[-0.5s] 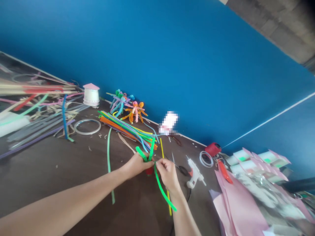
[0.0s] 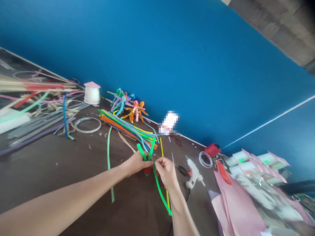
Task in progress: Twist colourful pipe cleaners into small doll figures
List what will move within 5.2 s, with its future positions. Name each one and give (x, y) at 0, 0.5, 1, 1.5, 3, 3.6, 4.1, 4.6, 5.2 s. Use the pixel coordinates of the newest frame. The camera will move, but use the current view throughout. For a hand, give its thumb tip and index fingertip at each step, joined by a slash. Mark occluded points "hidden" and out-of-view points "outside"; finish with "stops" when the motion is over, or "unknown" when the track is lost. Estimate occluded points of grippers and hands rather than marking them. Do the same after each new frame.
left hand: (153, 163)/(152, 164) (153, 156)/(150, 159) (153, 158)/(150, 160) (154, 159)/(151, 161) (156, 162)/(153, 164) (153, 159)/(152, 160) (152, 158)/(152, 160) unknown
right hand: (155, 162)/(156, 166) (157, 161)/(157, 155) (156, 166)/(153, 158) (155, 165)/(152, 159) (162, 164)/(157, 157) (156, 162)/(155, 170) (155, 164)/(153, 166) (155, 163)/(155, 165) (161, 159)/(159, 163)

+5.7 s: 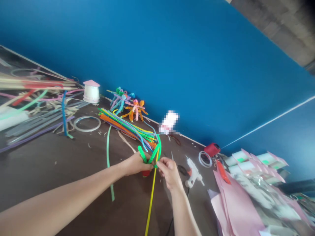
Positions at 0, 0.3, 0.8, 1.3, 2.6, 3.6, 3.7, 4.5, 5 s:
green pipe cleaner doll with red head: (148, 162) (148, 159) (148, 159) (148, 158) (146, 157) (147, 159) (147, 158) (143, 150) (143, 148)
black-handled scissors: (181, 169) (181, 169) (181, 169) (181, 169) (181, 169) (181, 169) (181, 169) (174, 168) (174, 168)
left hand: (153, 167)/(154, 169) (154, 163)/(153, 164) (155, 161)/(154, 162) (156, 160)/(155, 163) (152, 159)/(151, 160) (154, 160)/(153, 162) (154, 160)/(153, 161) (150, 150)/(149, 150) (150, 148)/(150, 148)
right hand: (157, 162)/(160, 168) (161, 159)/(161, 161) (158, 162)/(156, 159) (159, 163)/(157, 166) (159, 160)/(159, 161) (159, 162)/(157, 162) (158, 162)/(157, 162) (179, 166)/(181, 168) (177, 172)/(179, 174)

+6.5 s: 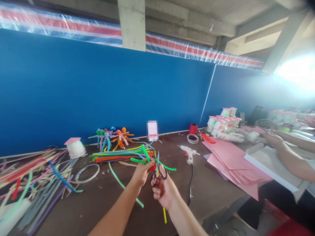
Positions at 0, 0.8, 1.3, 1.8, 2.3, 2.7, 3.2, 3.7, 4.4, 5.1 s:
green pipe cleaner doll with red head: (148, 161) (149, 162) (148, 160) (152, 160) (155, 153) (161, 155) (149, 158) (148, 161) (148, 161) (149, 158)
black-handled scissors: (158, 171) (158, 173) (168, 164) (173, 158) (175, 160) stops
short green pipe cleaner offcut: hidden (168, 171) (189, 166) stops
left hand: (154, 161)/(153, 160) (156, 161)/(154, 161) (151, 156)/(152, 157) (151, 157)/(152, 156) (145, 153)/(146, 151) (158, 159)/(158, 158) (149, 156)/(151, 160) (148, 160)/(148, 163) (144, 157)/(143, 162) (149, 162)/(150, 163)
right hand: (162, 164)/(156, 177) (160, 165)/(156, 179) (166, 163)/(168, 171) (175, 162)/(176, 157) (156, 155)/(159, 156) (161, 154)/(161, 152) (150, 156)/(150, 157) (150, 158)/(151, 163) (153, 156)/(153, 160) (152, 158)/(153, 161)

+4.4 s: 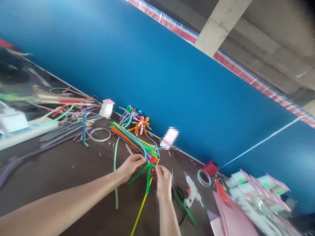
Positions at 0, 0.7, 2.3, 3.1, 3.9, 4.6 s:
green pipe cleaner doll with red head: (150, 165) (152, 163) (152, 161) (151, 162) (153, 160) (159, 123)
left hand: (149, 159)/(145, 163) (150, 168)/(150, 168) (150, 160)/(148, 170) (145, 164)/(145, 167) (148, 161)/(151, 161) (158, 131)/(157, 129)
right hand: (157, 165)/(153, 168) (155, 166)/(153, 168) (154, 165)/(147, 174) (152, 169)/(146, 174) (157, 167)/(152, 169) (170, 166)/(168, 163)

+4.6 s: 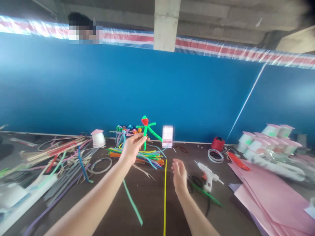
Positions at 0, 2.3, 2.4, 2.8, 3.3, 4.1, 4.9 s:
green pipe cleaner doll with red head: (146, 130) (138, 136) (139, 136) (133, 137) stops
left hand: (147, 137)/(147, 136) (139, 136)/(138, 138) (138, 136)/(137, 138) (130, 137)/(131, 140) (129, 140)/(128, 142) (130, 136)/(129, 137) (133, 143)/(134, 144)
right hand: (176, 162)/(174, 160) (168, 164)/(166, 167) stops

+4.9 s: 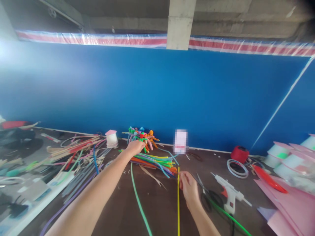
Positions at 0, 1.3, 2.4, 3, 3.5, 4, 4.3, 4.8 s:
yellow pipe cleaner: (179, 202) (179, 202) (166, 196) (160, 210) (160, 193) (177, 193) (187, 177) (181, 187)
pale mint green pipe cleaner: (138, 200) (138, 200) (138, 200) (138, 200) (138, 201) (158, 190) (172, 172) (161, 177)
short green pipe cleaner offcut: (231, 217) (231, 217) (208, 205) (206, 201) (197, 194) (200, 173) stops
left hand: (145, 145)/(145, 147) outside/(177, 221) outside/(144, 235) (131, 212)/(144, 207) (135, 195)/(138, 200) (155, 192)/(161, 195) (159, 171)/(157, 157) (159, 173)/(161, 165)

